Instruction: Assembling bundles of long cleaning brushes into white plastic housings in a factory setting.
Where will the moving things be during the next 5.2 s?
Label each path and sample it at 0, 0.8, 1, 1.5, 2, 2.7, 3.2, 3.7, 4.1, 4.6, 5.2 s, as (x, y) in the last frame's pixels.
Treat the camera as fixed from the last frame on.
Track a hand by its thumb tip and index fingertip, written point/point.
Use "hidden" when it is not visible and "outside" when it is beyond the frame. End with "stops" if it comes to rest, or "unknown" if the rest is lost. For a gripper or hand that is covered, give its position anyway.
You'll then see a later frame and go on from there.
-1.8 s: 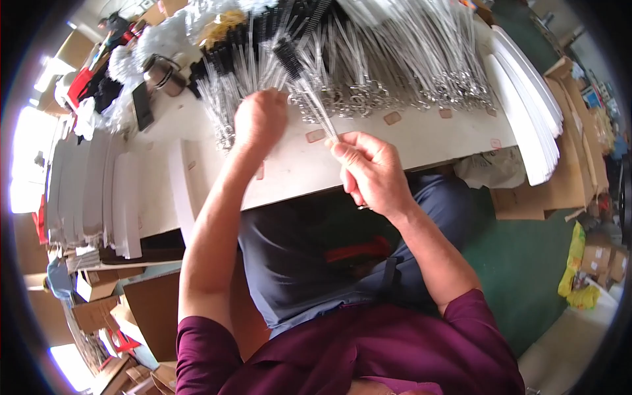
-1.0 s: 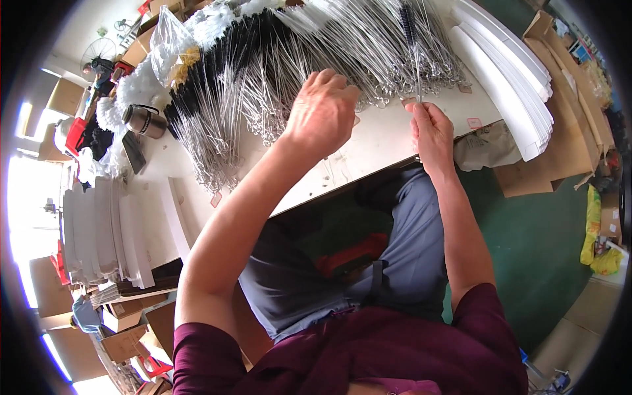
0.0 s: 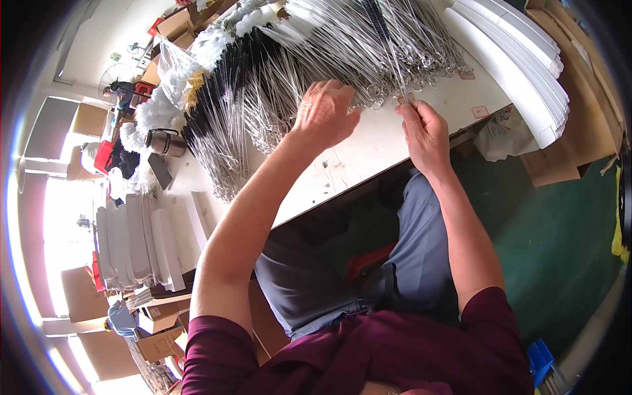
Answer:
bundle of black-bristled wire brushes: (400, 79) (399, 83) (396, 83) (398, 81) (398, 81) (357, 51) (352, 51) (289, 189) (312, 214) (315, 226) (307, 234)
bunch of white-bristled wire brushes: hidden hidden hidden hidden (332, 65) (258, 23) (170, 143) (283, 221) (306, 233) (309, 238) (310, 241)
left hand: (354, 110)/(348, 97) (346, 98)/(344, 97) (345, 96)/(344, 93) (342, 99)/(344, 96) (340, 89)/(341, 86) (230, 15)/(235, 12) (100, 152)/(127, 138) (208, 183)/(242, 194) (239, 198)/(249, 194) (243, 197)/(247, 195) (292, 231)/(306, 225)
right hand: (403, 107)/(398, 116) (403, 109)/(398, 116) (399, 110)/(399, 120) (401, 110)/(401, 118) (403, 109)/(400, 117) (355, 59)/(348, 64) (357, 65)/(349, 81) (314, 212)/(322, 229) (336, 233)/(339, 244) (338, 247)/(338, 257) (333, 252)/(339, 268)

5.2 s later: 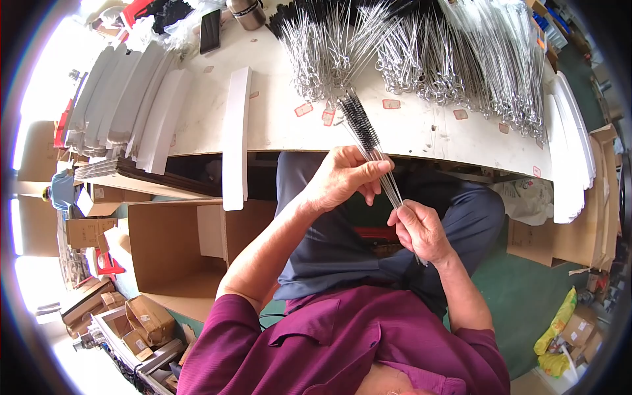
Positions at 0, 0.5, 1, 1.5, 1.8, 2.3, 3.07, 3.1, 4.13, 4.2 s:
bundle of black-bristled wire brushes: (386, 178) (389, 171) (389, 177) (382, 175) (397, 172) (382, 184) (357, 203) (358, 203) hidden hidden
bunch of white-bristled wire brushes: (385, 186) (387, 177) (387, 180) (383, 179) (398, 176) (383, 189) (362, 210) (363, 210) hidden hidden
long white cardboard box: (235, 136) (235, 136) (235, 136) (235, 136) (235, 136) (210, 129) (235, 131) (238, 131) (317, 181) (316, 188)
left hand: (386, 166)/(387, 169) (388, 165)/(387, 171) (341, 138)/(342, 133) (332, 134)/(330, 128) (306, 154)/(294, 140) (229, 148)/(237, 139) (266, 131)/(281, 121) (267, 133)/(282, 122) (364, 241)/(360, 228) (353, 247)/(353, 221)
right hand: (400, 208)/(394, 226) (395, 183)/(386, 179) (394, 192)/(388, 190) (391, 193)/(385, 193) (405, 187)/(398, 197) (395, 197)/(391, 209) (381, 221)/(379, 238) (382, 220)/(379, 237) (383, 218)/(384, 189) (385, 222)/(385, 193)

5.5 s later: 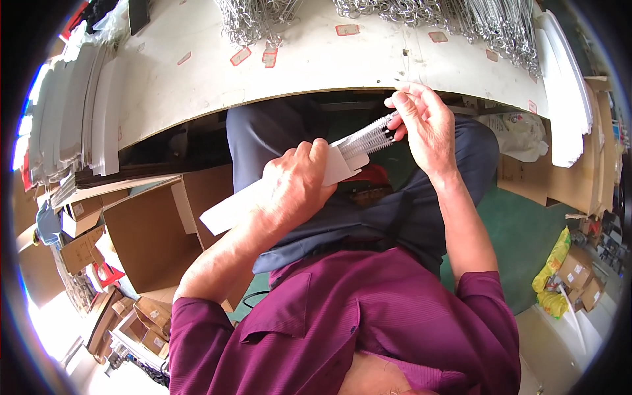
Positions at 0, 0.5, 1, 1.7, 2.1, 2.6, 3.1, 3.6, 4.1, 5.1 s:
bunch of white-bristled wire brushes: (363, 141) (351, 146) hidden hidden hidden hidden hidden hidden hidden hidden
long white cardboard box: (276, 190) (278, 191) (284, 188) (291, 187) (292, 186) (293, 187) (286, 189) (295, 185) (297, 185) (300, 184)
left hand: (329, 177)/(321, 151) (328, 171)/(317, 147) (337, 172)/(318, 151) (343, 173)/(316, 152) (340, 175)/(315, 152) (340, 175)/(318, 156) (342, 173)/(319, 156) (348, 169)/(334, 127) (344, 170)/(326, 127) (343, 172)/(327, 141)
right hand: (399, 94)/(393, 89) (381, 119)/(370, 114) (365, 135)/(362, 125) (344, 155)/(342, 142) (358, 136)/(361, 130) (354, 143)/(358, 136) (344, 150)/(344, 146) (362, 150)/(353, 133) (346, 152)/(347, 149) (343, 142)/(348, 153)

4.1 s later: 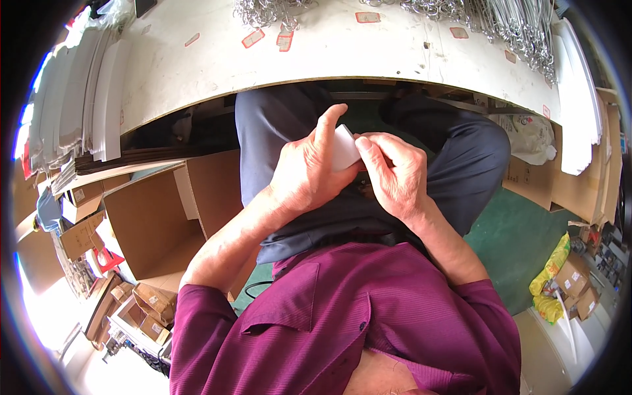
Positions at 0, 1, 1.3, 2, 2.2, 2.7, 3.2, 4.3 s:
long white cardboard box: (308, 175) (311, 174) (308, 172) (310, 173) (310, 173) (304, 170) (301, 173) (111, 89)
left hand: (357, 161)/(340, 116) (354, 163)/(339, 130) (351, 161)/(333, 125) (349, 159)/(333, 128) (356, 161)/(338, 128) (345, 157)/(328, 128) (316, 181)/(310, 159) (126, 99)/(114, 88)
right hand: (360, 144)/(361, 140) (358, 133)/(362, 144) (354, 141)/(351, 131) (342, 156)/(346, 124) (355, 153)/(352, 124) (338, 157)/(340, 125) (377, 102)/(366, 84) (373, 62)/(373, 58)

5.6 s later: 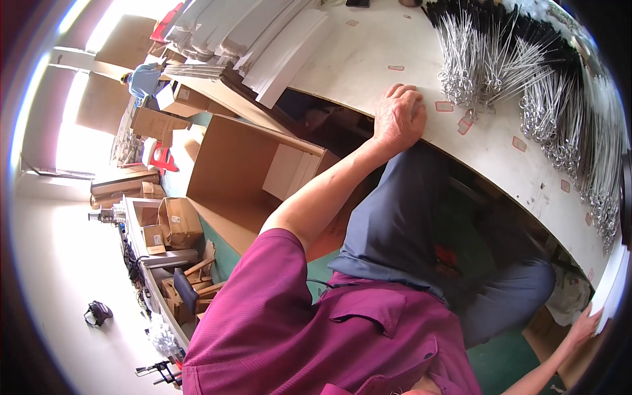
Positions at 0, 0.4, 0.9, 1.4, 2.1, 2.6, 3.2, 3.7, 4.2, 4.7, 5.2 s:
long white cardboard box: (606, 281) (612, 264) hidden (488, 187) (454, 164) (453, 165) (466, 171) (484, 172) (497, 161) (492, 179) (493, 174)
left hand: (420, 107)/(419, 99) (414, 104)/(412, 98) (415, 105)/(417, 97) (493, 218)/(528, 184) (483, 190)/(507, 169) (479, 194)/(503, 170) (489, 198)/(509, 175) (483, 186)/(501, 157) (496, 178)/(505, 145) (486, 201)/(499, 156) (477, 180)/(492, 149)

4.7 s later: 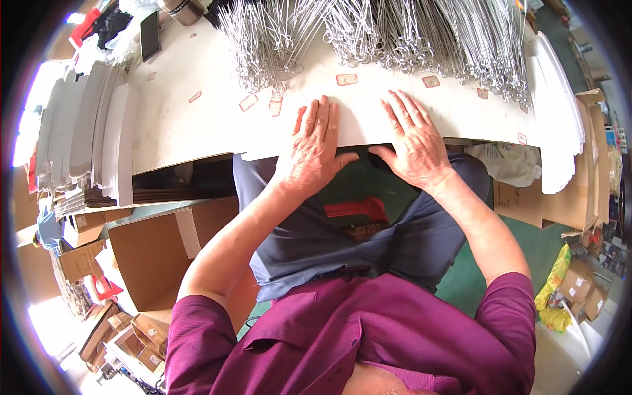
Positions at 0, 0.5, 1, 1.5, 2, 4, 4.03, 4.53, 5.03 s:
long white cardboard box: (344, 126) (340, 123) (341, 106) (342, 120) (343, 119) (302, 243) (302, 243) (306, 230) (296, 229)
left hand: (350, 151)/(333, 103) (324, 142)/(319, 103) (336, 125)/(328, 95) (351, 152)/(334, 105) (270, 152)/(266, 118) (353, 210)/(336, 173) (353, 209)/(336, 170) (346, 211)/(333, 193) (346, 210)/(334, 183)
right hand: (372, 144)/(383, 98) (380, 138)/(383, 102) (392, 118)/(386, 92) (363, 149)/(363, 104) (405, 134)/(424, 91) (352, 200)/(352, 189) (352, 199)/(351, 190) (351, 189)/(353, 191) (356, 194)/(354, 193)

